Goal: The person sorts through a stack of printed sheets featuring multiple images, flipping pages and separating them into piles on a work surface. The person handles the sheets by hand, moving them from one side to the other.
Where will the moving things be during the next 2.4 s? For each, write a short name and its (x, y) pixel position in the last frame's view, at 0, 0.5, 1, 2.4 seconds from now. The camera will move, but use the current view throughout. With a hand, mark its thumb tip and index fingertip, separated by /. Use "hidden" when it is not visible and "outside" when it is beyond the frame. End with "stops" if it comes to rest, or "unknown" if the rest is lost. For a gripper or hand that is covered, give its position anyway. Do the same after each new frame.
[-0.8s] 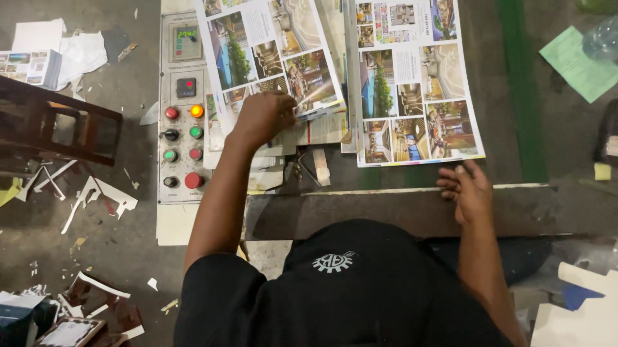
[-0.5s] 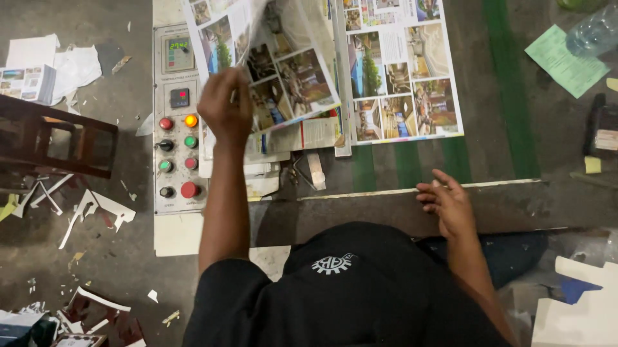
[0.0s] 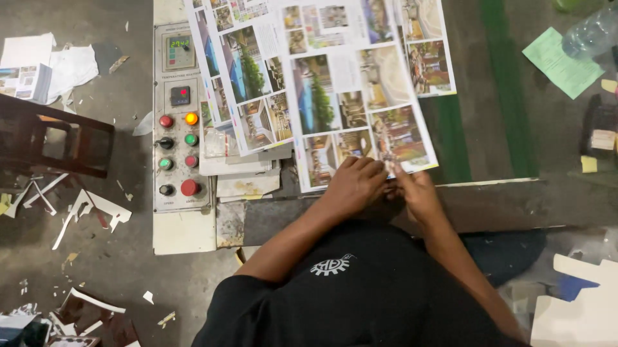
printed photo sheet: (352, 85) (417, 113) (410, 115) (387, 16)
printed photo sheet: (253, 63) (279, 56) (278, 55) (409, 109)
left hand: (382, 183)/(381, 168) (308, 140)/(300, 115) (289, 116)/(288, 111) (293, 114)/(270, 88)
right hand: (396, 171)/(389, 169) (462, 197)/(458, 191) (451, 193)/(448, 189) (458, 193)/(453, 188)

